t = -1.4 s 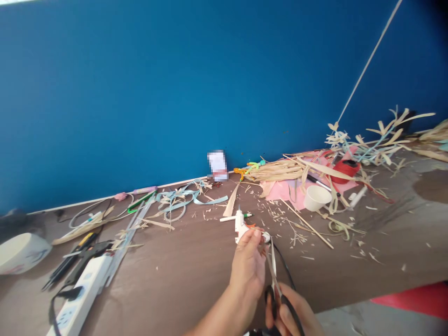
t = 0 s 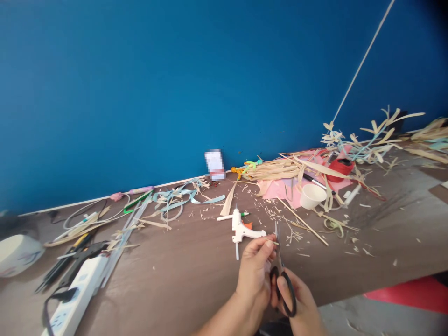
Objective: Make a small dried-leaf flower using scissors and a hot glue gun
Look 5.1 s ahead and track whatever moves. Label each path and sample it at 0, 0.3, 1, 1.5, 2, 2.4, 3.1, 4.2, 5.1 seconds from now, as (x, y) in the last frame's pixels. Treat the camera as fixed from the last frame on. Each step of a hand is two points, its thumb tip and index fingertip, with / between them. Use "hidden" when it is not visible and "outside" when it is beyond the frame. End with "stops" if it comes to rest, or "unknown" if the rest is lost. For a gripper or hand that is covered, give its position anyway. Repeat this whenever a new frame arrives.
black-handled scissors: (280, 271) (295, 265) (298, 242) (254, 239) stops
small dried-leaf flower: (275, 243) (259, 236) (242, 230) (238, 225) (232, 223) (228, 222) (224, 221) stops
left hand: (271, 242)/(270, 242) (257, 234)/(257, 237) (244, 230)/(245, 235) (241, 226)/(243, 229) (236, 227)/(238, 230) (228, 227)/(234, 227) (224, 224)/(226, 223) (221, 219)/(222, 218) (224, 221)/(225, 220)
right hand: (276, 275)/(277, 298) (288, 265)/(295, 273) (314, 250)/(316, 244) (241, 225)/(236, 221) (233, 223)/(234, 225) (231, 221)/(234, 225) (250, 198)/(251, 193) (247, 193)/(247, 194) (225, 219)/(222, 215)

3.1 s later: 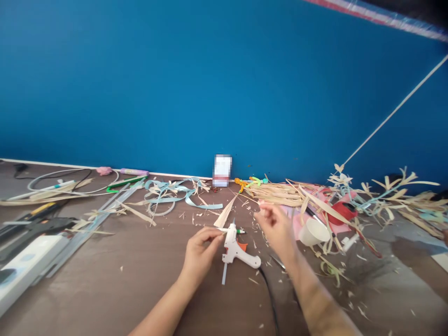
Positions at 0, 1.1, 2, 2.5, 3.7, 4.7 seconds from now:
small dried-leaf flower: (224, 234) (220, 229) (221, 231) (223, 230) (222, 229) (218, 225)
left hand: (223, 238)/(225, 237) (220, 231)/(220, 230) (224, 235)/(224, 234) (222, 234)/(221, 233) (224, 233)/(225, 232) (218, 229)/(217, 229)
right hand: (255, 217)/(256, 211) (250, 209)/(248, 211) (224, 233)/(221, 227) (224, 229)/(224, 230) (222, 233)/(224, 229) (241, 238)/(242, 227)

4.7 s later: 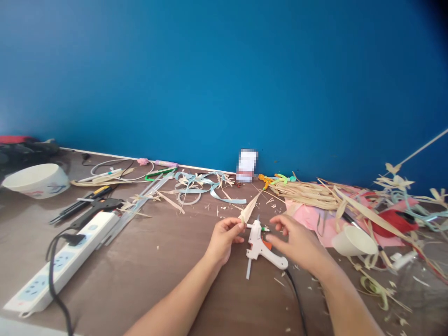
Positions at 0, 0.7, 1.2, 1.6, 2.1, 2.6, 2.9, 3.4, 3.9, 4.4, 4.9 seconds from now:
white hot glue gun: (257, 245) (262, 241) (295, 232) (282, 242) (280, 242) (279, 243) (279, 244) (279, 251) (276, 256) stops
left hand: (244, 224)/(243, 224) (249, 231)/(247, 229) (247, 226)/(244, 226) (248, 229)/(247, 229) stops
right hand: (268, 236)/(269, 225) (268, 250)/(265, 241) (298, 237)/(287, 234) (286, 244)/(275, 246) (284, 245)/(274, 247) (280, 247)/(271, 246) (279, 249)/(271, 247) (271, 257)/(271, 258) stops

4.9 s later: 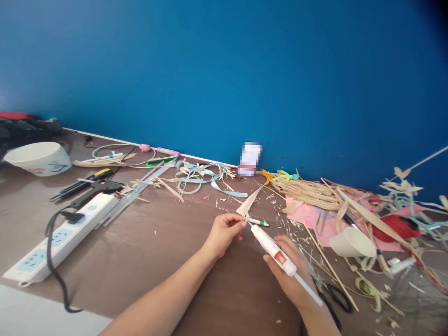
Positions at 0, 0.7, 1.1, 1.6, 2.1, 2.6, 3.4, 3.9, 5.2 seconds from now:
white hot glue gun: (274, 249) (274, 251) (282, 250) (275, 250) (267, 255) (279, 252) (255, 242) (252, 249) (252, 249)
small dried-leaf flower: (247, 218) (246, 219) (245, 217) (247, 219) (246, 219) (242, 218) (242, 213) (251, 223) (254, 227)
left hand: (249, 224)/(247, 223) (249, 224)/(247, 222) (245, 222)/(244, 222) (248, 225)/(248, 225) (248, 225)/(246, 225) (244, 220)/(242, 219) (243, 218)/(240, 218) (252, 228)/(251, 228) (256, 234)/(255, 235)
right hand: (268, 254)/(270, 254) (268, 253)/(270, 254) (274, 251)/(274, 250) (268, 253)/(270, 256) (261, 258)/(266, 252) (270, 252)/(276, 247) (265, 254)/(260, 243) (251, 229)/(252, 227) (253, 231)/(255, 234)

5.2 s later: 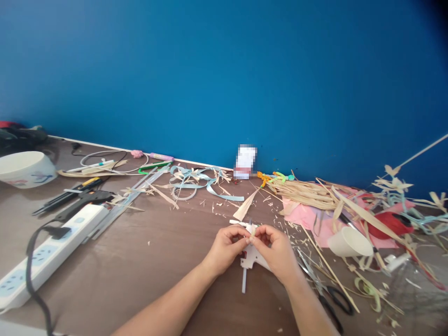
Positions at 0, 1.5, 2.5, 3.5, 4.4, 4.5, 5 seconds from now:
white hot glue gun: (250, 256) (250, 256) (250, 256) (268, 244) (268, 250) stops
small dried-leaf flower: (251, 232) (248, 229) (249, 229) (238, 226) stops
left hand: (254, 239)/(252, 240) (251, 235)/(250, 237) (250, 235)/(251, 235) (242, 226)/(240, 226) stops
right hand: (251, 237)/(253, 239) (251, 239)/(251, 244) (250, 238)/(251, 243) (274, 259)/(269, 243) (265, 257)/(260, 264) stops

